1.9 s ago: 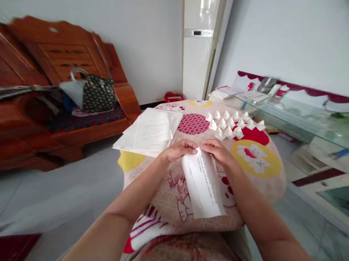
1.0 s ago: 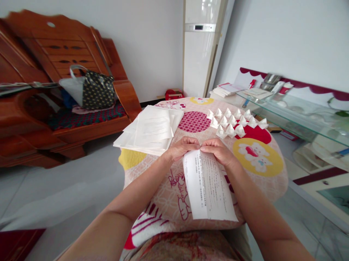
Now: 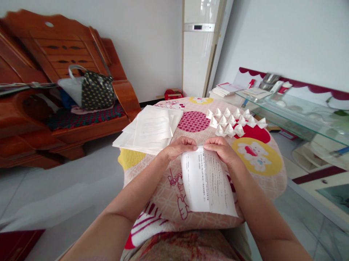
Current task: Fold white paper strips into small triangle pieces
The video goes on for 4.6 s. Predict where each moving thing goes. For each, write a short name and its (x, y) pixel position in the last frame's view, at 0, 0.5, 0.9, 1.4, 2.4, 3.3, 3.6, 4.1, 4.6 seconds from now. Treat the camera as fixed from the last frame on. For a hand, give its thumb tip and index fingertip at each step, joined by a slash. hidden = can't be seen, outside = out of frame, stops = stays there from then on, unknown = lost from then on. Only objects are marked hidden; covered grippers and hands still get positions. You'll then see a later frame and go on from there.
white printed paper sheet: (208, 182) (210, 181) (208, 177) (208, 164) (214, 161) (222, 161) (222, 163) (226, 164) (232, 163)
left hand: (200, 149)/(194, 152) (200, 150)/(194, 153) (200, 147)/(193, 150) (187, 145)/(188, 143) (196, 151)/(196, 142) (198, 157)/(198, 146) (198, 157)/(198, 146) (198, 156)/(198, 146) (191, 148)/(190, 140)
right hand: (204, 148)/(207, 151) (205, 149)/(207, 153) (207, 150)/(212, 153) (222, 146)/(225, 144) (225, 144)/(228, 147) (229, 156)/(230, 159) (227, 167)/(227, 164) (233, 169)/(232, 165) (238, 169)/(237, 167)

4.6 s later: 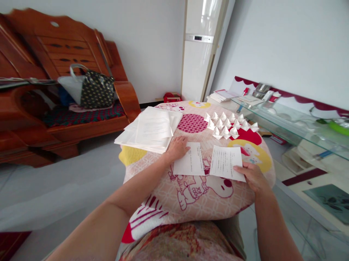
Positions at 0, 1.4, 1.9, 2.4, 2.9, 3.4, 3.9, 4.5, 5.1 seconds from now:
white printed paper sheet: (227, 162) (225, 161) (225, 162) (225, 162) (205, 146) (203, 151) (205, 144) (202, 146) (201, 150)
white printed half sheet: (189, 160) (181, 148) (179, 146) (173, 136) (172, 132) stops
left hand: (189, 148)/(189, 140) (174, 132)/(177, 133) (168, 132)/(170, 132) (161, 123)/(164, 120) (186, 135)/(193, 130) (185, 140)/(191, 131) (197, 153)/(204, 152) (195, 150)/(191, 153) (191, 148)/(187, 152)
right hand: (233, 168)/(231, 166) (230, 167)/(228, 165) (230, 167)/(229, 165) (231, 167)/(229, 165) (211, 147)/(210, 149) (208, 149)/(209, 151) (210, 146)/(211, 150) (213, 150)/(216, 155) (211, 151)/(212, 156)

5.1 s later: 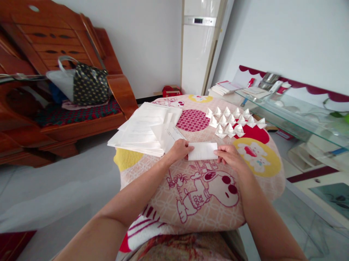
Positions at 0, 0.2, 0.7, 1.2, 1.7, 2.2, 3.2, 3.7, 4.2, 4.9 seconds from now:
left hand: (191, 148)/(188, 153) (189, 148)/(189, 149) (188, 149)/(186, 135) (188, 148)/(185, 134) (188, 148)/(185, 135) (188, 147)/(186, 135) (193, 156)/(203, 157) (191, 158)/(203, 161) stops
right hand: (214, 152)/(215, 157) (213, 150)/(214, 155) (211, 149)/(208, 148) (211, 149)/(209, 150) (211, 148)/(209, 150) (211, 148)/(209, 149) (210, 148)/(209, 149) (210, 145)/(207, 146) (206, 158)/(203, 159) (217, 152)/(216, 153)

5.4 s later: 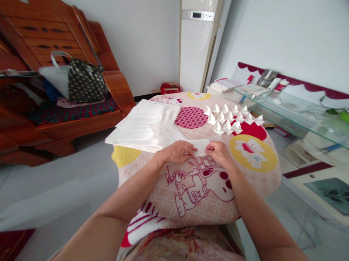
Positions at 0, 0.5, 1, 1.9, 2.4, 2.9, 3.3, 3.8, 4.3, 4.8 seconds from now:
white printed paper sheet: (200, 147) (199, 148) (203, 144) (204, 137) (199, 149) stops
left hand: (187, 156)/(194, 160) (186, 153)/(190, 156) (195, 150)/(195, 152) (196, 143)/(196, 143) (201, 161)/(200, 163) (194, 152)/(191, 154) (192, 147)/(190, 147) (192, 148)/(191, 139) stops
right hand: (207, 152)/(206, 153) (208, 150)/(208, 151) (213, 141)/(213, 146) (210, 144)/(208, 144) (208, 161)/(205, 163) (208, 157)/(212, 163) (207, 154)/(209, 160) (206, 152)/(207, 159) stops

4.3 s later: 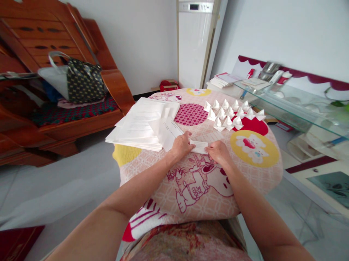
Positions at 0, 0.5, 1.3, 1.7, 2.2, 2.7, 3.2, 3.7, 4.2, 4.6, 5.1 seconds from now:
left hand: (192, 145)/(190, 135) (192, 146)/(191, 134) (196, 149)/(206, 148) stops

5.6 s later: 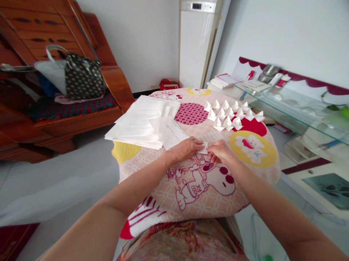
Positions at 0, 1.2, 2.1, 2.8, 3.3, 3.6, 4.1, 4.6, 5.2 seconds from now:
white printed paper sheet: (203, 149) (203, 149) (201, 148) (197, 147) (198, 126) stops
left hand: (199, 150)/(205, 150) (198, 151)/(205, 149) (193, 152)/(204, 147) (187, 139)/(195, 136) (191, 114)/(194, 122) (195, 129)/(193, 131) (193, 124)/(189, 130) (188, 125)/(189, 128) (186, 125)/(188, 127)
right hand: (205, 151)/(207, 152) (208, 155)/(208, 155) (202, 153)/(206, 154) (203, 154)/(203, 145) (204, 128)/(210, 132) (200, 128)/(202, 134) (202, 131)/(205, 138) (206, 127)/(205, 135) (203, 131)/(204, 136)

